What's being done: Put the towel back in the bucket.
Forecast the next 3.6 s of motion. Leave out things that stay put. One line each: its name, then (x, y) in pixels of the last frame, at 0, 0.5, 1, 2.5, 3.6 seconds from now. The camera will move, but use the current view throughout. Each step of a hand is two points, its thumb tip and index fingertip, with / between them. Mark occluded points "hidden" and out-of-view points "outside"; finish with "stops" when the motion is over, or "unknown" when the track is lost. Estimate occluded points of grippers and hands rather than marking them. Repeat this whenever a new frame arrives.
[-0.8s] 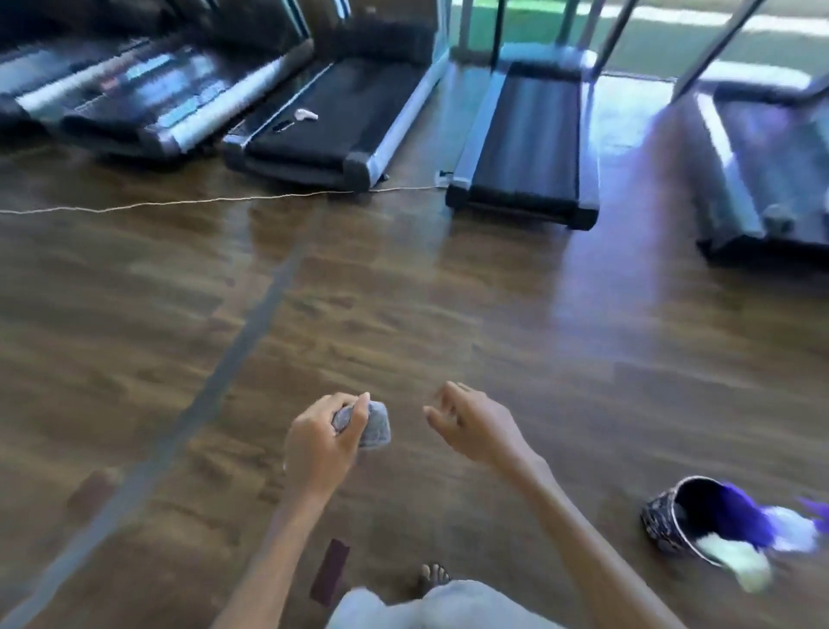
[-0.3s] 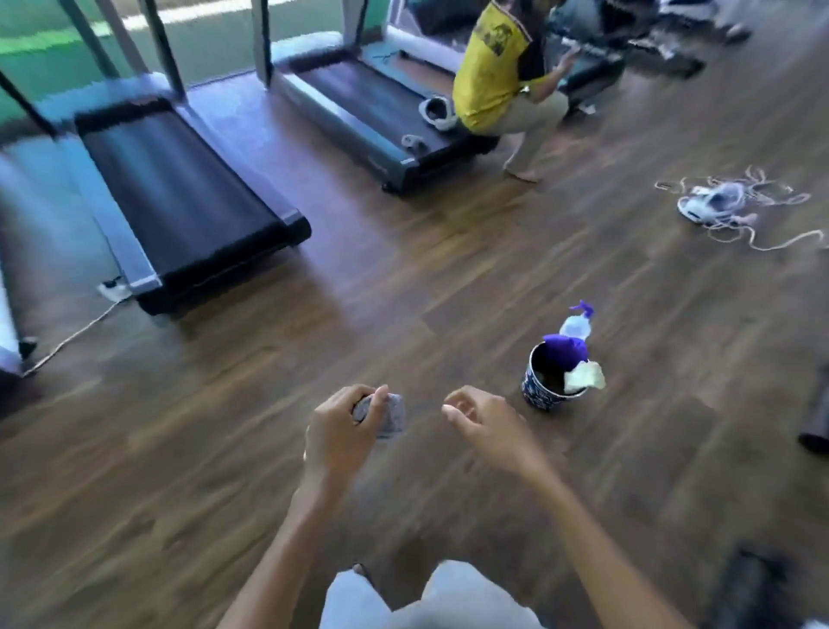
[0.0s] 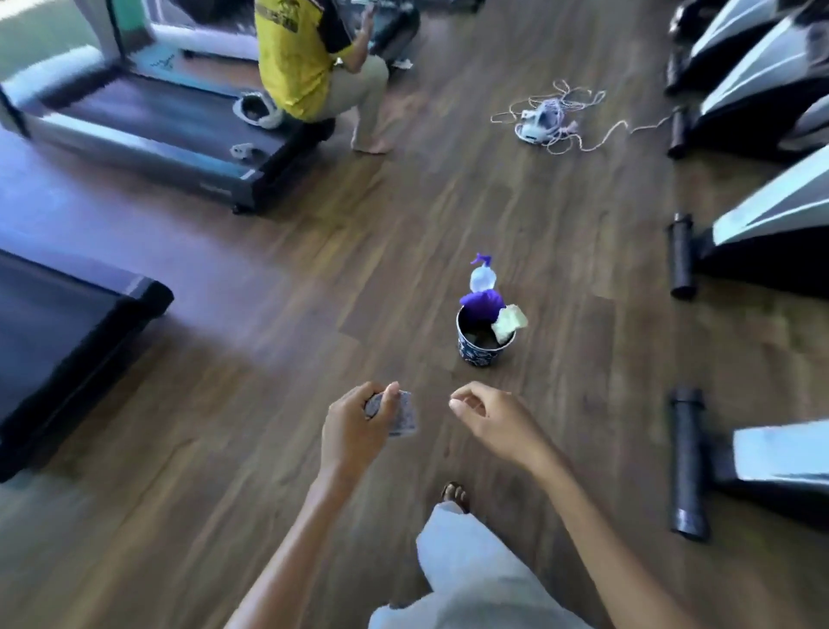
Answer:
gray towel: (395, 412) (428, 256) (440, 203) (470, 262) (471, 270)
left hand: (390, 383)/(389, 401) (430, 235)/(423, 252) (449, 204)/(452, 206) (469, 261)/(476, 259) (458, 258)/(457, 267)
right hand: (451, 403)/(452, 405) (460, 262)/(457, 269) (441, 202)/(445, 204) (484, 255)/(488, 255) (493, 272)/(490, 270)

